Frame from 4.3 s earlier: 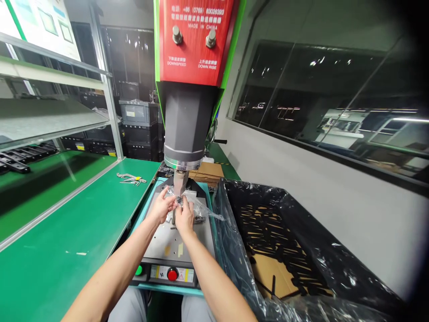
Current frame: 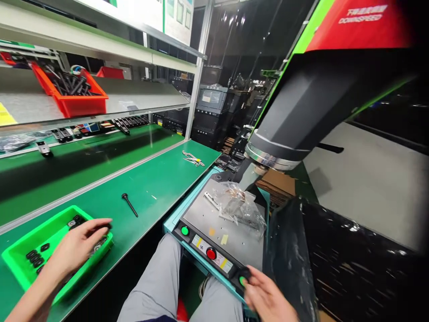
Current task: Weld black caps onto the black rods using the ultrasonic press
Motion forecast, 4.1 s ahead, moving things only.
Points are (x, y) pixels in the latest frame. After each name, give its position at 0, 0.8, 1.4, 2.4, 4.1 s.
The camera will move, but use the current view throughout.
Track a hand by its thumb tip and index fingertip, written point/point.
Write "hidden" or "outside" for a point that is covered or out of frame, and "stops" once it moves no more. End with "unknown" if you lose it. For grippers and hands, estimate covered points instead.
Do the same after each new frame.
black rod: hidden (204, 258) (223, 261) (232, 203) (232, 202)
black cap: hidden (203, 252) (223, 240) hidden hidden
clear plastic film: (234, 204) (234, 204) (234, 204) (246, 202) (234, 199)
left hand: (109, 231)/(112, 225) (202, 259)/(205, 245) (221, 237)/(220, 223) (237, 187)/(232, 178) (234, 192)/(227, 184)
right hand: (237, 281)/(234, 267) (208, 261)/(202, 253) (226, 241)/(220, 236) (238, 202)/(240, 198) unknown

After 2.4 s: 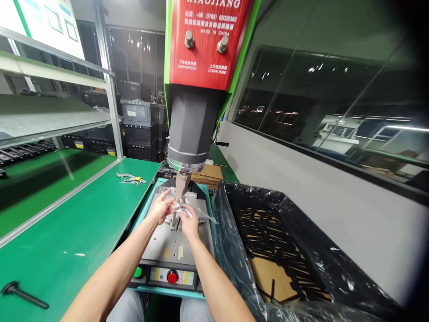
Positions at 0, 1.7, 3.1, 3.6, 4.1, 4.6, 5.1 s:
clear plastic film: (188, 207) (179, 208) (183, 211) stops
left hand: (175, 198)/(170, 190) (174, 204)/(168, 198) (137, 256)/(129, 244) (137, 268)/(132, 251) (138, 266)/(131, 251) (167, 217)/(163, 217) (173, 213)/(168, 210)

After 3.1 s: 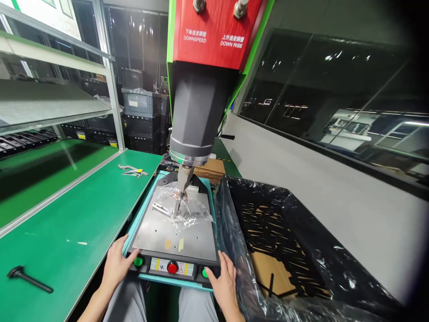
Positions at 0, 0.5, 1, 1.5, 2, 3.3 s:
black rod: (178, 205) (178, 205) (178, 205) (178, 205) (178, 205) (172, 254)
left hand: (138, 247)/(130, 236) (137, 258)/(133, 242) (139, 256)/(132, 242) (168, 210)/(164, 210) (174, 206)/(169, 204) (167, 264)/(170, 259)
right hand: (211, 266)/(218, 252) (210, 271)/(217, 255) (212, 270)/(216, 256) (191, 231)/(187, 226) (186, 205)/(187, 195) (167, 256)/(173, 247)

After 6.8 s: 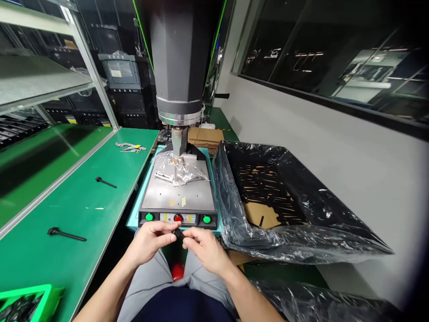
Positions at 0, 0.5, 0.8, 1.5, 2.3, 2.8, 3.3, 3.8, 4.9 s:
black rod: (181, 238) (184, 234) (196, 223) (184, 186) (177, 170) stops
black cap: (178, 233) (181, 229) (190, 209) hidden hidden hidden hidden hidden hidden
left hand: (176, 238)/(178, 226) (181, 231)/(183, 222) (177, 202)/(177, 197) (176, 180)/(172, 180) (176, 175)/(172, 175) (176, 176)/(172, 174) (176, 179)/(171, 177) unknown
right hand: (185, 239)/(181, 241) (185, 236)/(182, 238) (191, 209)/(186, 208) (183, 178)/(183, 173) (177, 161)/(177, 158) (179, 161)/(180, 159) (181, 171)/(182, 166) (201, 200)/(200, 194) (210, 219)/(215, 206)

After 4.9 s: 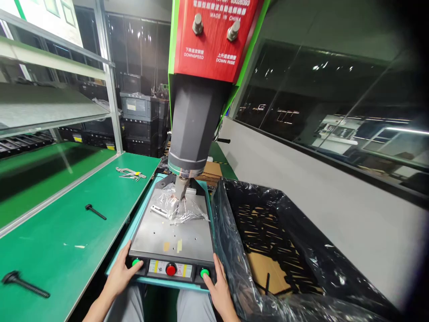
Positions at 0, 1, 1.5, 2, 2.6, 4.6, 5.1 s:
black rod: (176, 208) (176, 208) (177, 208) (180, 219) (160, 257) (27, 285) (27, 285)
black cap: hidden hidden hidden hidden (162, 249) (15, 275) (15, 275)
left hand: (139, 259)/(130, 240) (175, 211)/(171, 213) (176, 205)/(171, 208) (171, 202)/(168, 205) (162, 266)/(163, 255) unknown
right hand: (208, 272)/(214, 254) (185, 228)/(183, 221) (181, 201)/(181, 194) (183, 205)/(183, 204) (158, 257)/(161, 247) unknown

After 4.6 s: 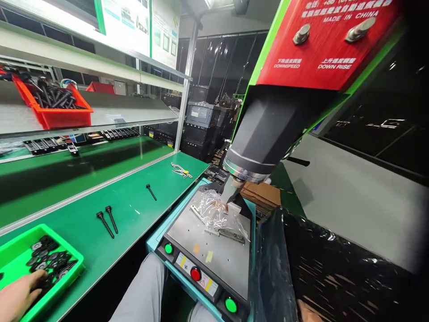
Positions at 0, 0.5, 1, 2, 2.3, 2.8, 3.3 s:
black rod: hidden hidden (269, 308) (193, 270) (192, 275) (194, 299) (195, 298)
black cap: hidden hidden (164, 245) (191, 265) stops

